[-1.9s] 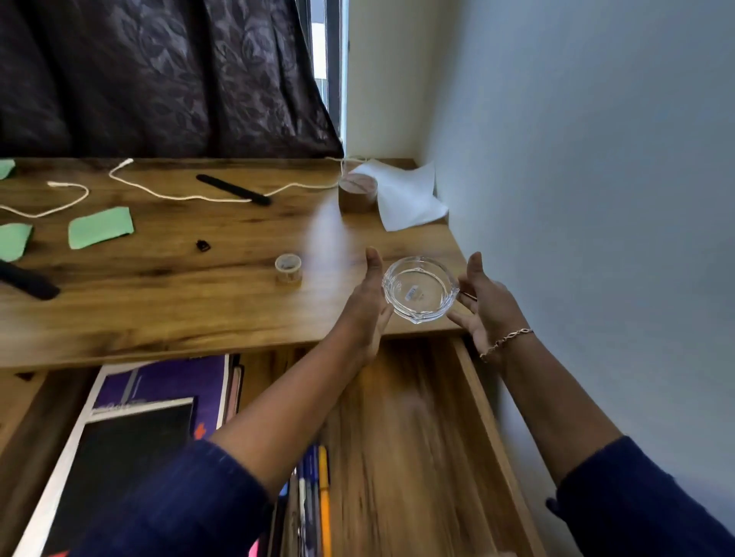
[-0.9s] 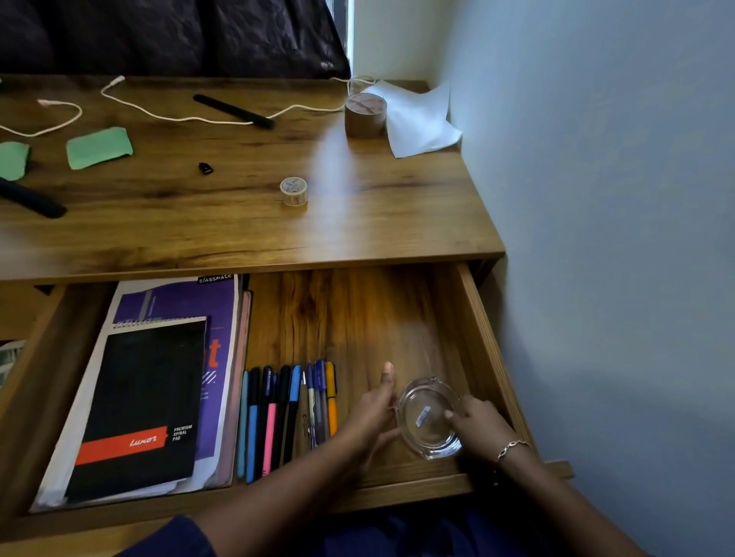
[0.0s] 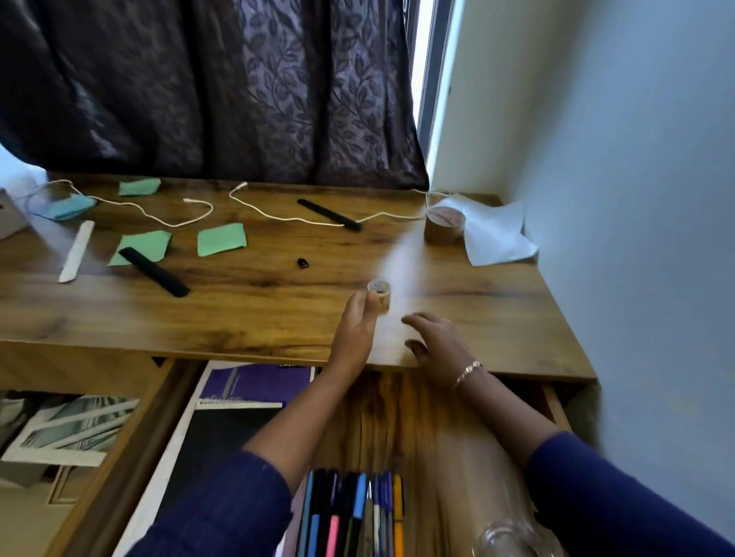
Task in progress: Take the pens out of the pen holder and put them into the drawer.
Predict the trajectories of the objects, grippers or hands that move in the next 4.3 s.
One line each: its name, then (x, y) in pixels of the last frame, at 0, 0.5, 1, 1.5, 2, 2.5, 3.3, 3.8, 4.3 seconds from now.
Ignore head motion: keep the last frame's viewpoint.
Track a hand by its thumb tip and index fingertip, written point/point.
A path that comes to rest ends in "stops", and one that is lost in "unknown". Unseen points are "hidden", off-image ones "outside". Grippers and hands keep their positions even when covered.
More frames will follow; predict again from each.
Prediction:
small tape roll: (379, 295) (373, 287) (421, 376) outside outside stops
small black clip: (303, 263) (303, 263) (303, 263) (303, 263) (303, 263) (303, 263) (301, 262) (306, 279) (426, 478)
left hand: (376, 292)/(380, 288) (372, 274)/(375, 275) (393, 349)/(416, 361) (424, 521)/(432, 545) (413, 494)/(419, 522) (293, 321)/(304, 340) (279, 324)/(285, 293) (276, 320)/(283, 300) (359, 415)/(371, 384)
right hand: (408, 336)/(400, 313) (376, 299)/(373, 283) (409, 388)/(411, 359) outside/(417, 521) (430, 548)/(430, 515) (350, 362)/(350, 356) (298, 261)/(308, 254) (306, 284)/(305, 281) (421, 478)/(415, 465)

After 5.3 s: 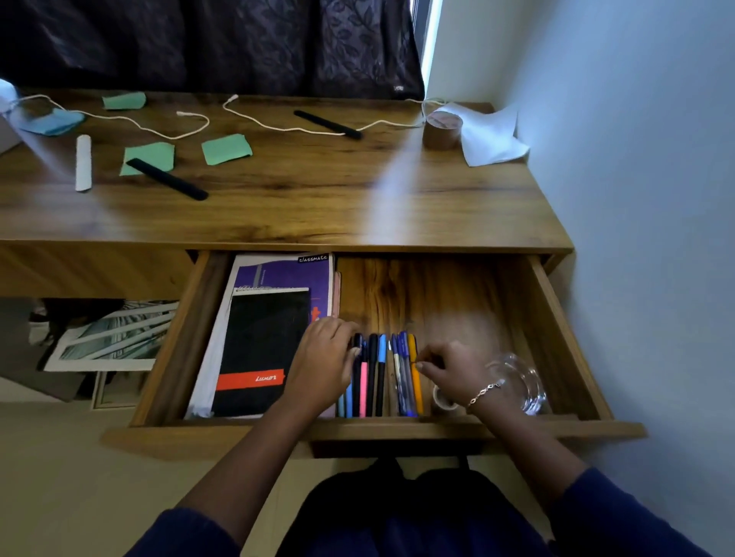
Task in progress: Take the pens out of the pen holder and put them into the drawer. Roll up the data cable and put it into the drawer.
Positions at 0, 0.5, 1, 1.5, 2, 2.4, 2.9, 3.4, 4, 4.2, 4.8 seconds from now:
wooden desk drawer: (371, 345) (371, 345) (377, 326) (380, 314) (395, 314) (325, 303) (325, 303) (325, 303) hidden hidden hidden
left hand: (356, 349)/(358, 326) (338, 379)/(336, 370) (341, 312)/(340, 303) (361, 278)/(344, 241) (339, 275)/(350, 239) (348, 260)/(352, 240) (258, 225)/(249, 203) (146, 190)/(161, 173) (164, 156)/(157, 141) (166, 145)/(157, 127) (153, 128)/(155, 112)
right hand: (417, 357)/(416, 357) (377, 389)/(383, 386) (354, 335)/(366, 312) (353, 269)/(371, 233) (360, 277)/(364, 235) (352, 248)/(363, 238) (293, 215)/(303, 220) (208, 214)/(230, 211) (193, 161)/(198, 152) (192, 139)/(192, 130) (187, 139)/(188, 140)

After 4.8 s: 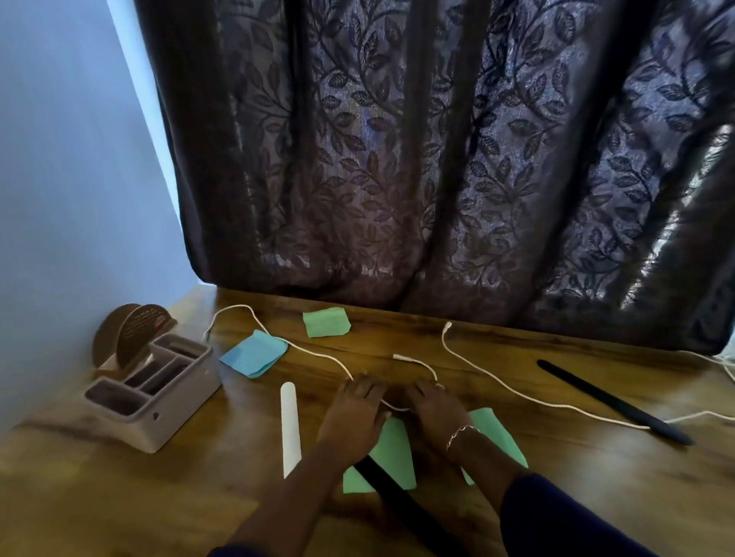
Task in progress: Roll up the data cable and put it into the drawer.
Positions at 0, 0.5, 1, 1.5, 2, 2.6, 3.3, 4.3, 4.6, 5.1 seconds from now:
white data cable: (327, 357) (367, 335) (332, 253) (442, 108) (495, 258) (495, 284) (493, 320) (481, 311) (475, 334) (598, 256)
left hand: (390, 403)/(389, 373) (345, 335)/(358, 315) (255, 218)/(264, 207) (343, 113)/(368, 88) (416, 268)/(447, 266) (451, 226)/(465, 219) (476, 246)/(486, 253) (447, 277)/(448, 282) (509, 255)/(491, 283) (503, 289)/(489, 300)
right hand: (416, 406)/(411, 399) (406, 339)/(404, 340) (450, 342)/(450, 361) (535, 279)/(505, 320) (683, 171)/(711, 114) (497, 294)/(471, 297) (483, 299)/(444, 327) (462, 286)/(448, 318) (494, 258)/(468, 322) (570, 213)/(536, 219)

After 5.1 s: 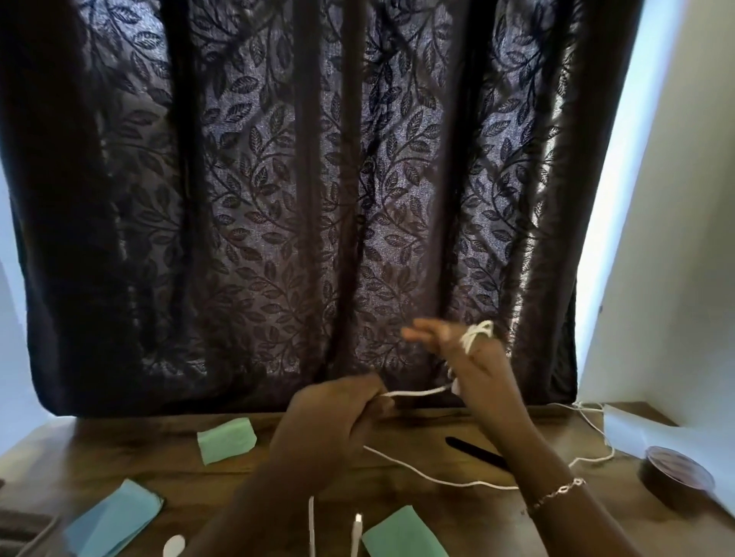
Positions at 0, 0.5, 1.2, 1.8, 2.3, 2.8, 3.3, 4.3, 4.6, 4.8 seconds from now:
white data cable: (465, 350) (395, 413) (401, 445) (422, 411) (399, 427) (390, 433) (370, 451) (376, 446) (382, 443) (376, 435)
left hand: (393, 398)/(386, 406) (400, 364)/(396, 395) (392, 402)/(375, 406) (383, 468)/(398, 458) (399, 457)/(417, 446) (405, 464)/(383, 435) (398, 472)/(375, 462) (359, 462)/(361, 439) (368, 449)/(361, 418) (377, 467)/(375, 454)
right hand: (434, 325)/(412, 329) (443, 352)/(386, 385) (385, 382)/(368, 449) (431, 351)/(390, 377) (384, 376)/(349, 406) (410, 377)/(336, 400) (375, 407)/(320, 441) (347, 451)/(345, 476) (355, 446)/(343, 468) (354, 440)/(336, 454)

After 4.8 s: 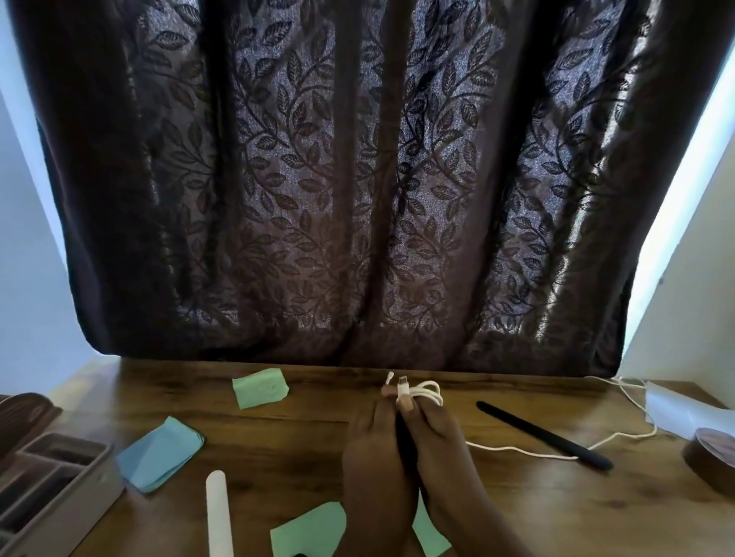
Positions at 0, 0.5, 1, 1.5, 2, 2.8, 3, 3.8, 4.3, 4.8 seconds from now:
white data cable: (419, 395) (420, 392) (420, 396) (369, 387) (380, 400) (377, 407) (378, 410) (371, 414) (387, 416) (393, 418)
left hand: (420, 426)/(415, 413) (418, 406)/(407, 395) (416, 423)/(409, 409) (350, 372)/(357, 355) (365, 381)/(374, 367) (357, 386)/(376, 374) (358, 389)/(370, 371) (348, 396)/(371, 374) (365, 390)/(385, 383) (375, 407)/(377, 386)
right hand: (396, 398)/(378, 410) (388, 395)/(370, 396) (395, 407)/(376, 406) (385, 399)/(364, 389) (395, 354)/(387, 354) (401, 378)/(392, 384) (402, 393)/(392, 392) (392, 422)/(384, 418) (374, 419)/(373, 401) (391, 416)/(390, 398)

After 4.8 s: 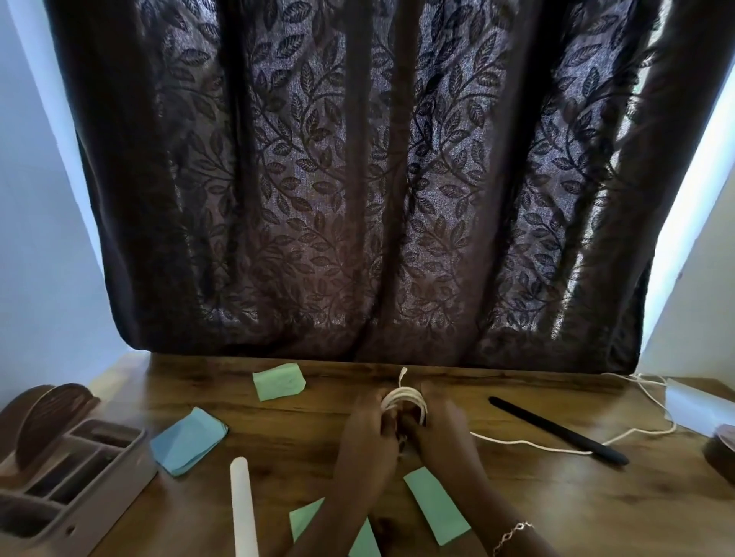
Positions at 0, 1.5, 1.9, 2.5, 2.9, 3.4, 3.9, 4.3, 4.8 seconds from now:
white data cable: (404, 408) (332, 473) (311, 538) outside outside outside outside outside outside
left hand: (386, 397)/(388, 378) (315, 445)/(320, 442) (285, 509)/(294, 496) (227, 550)/(227, 546) outside outside outside outside outside

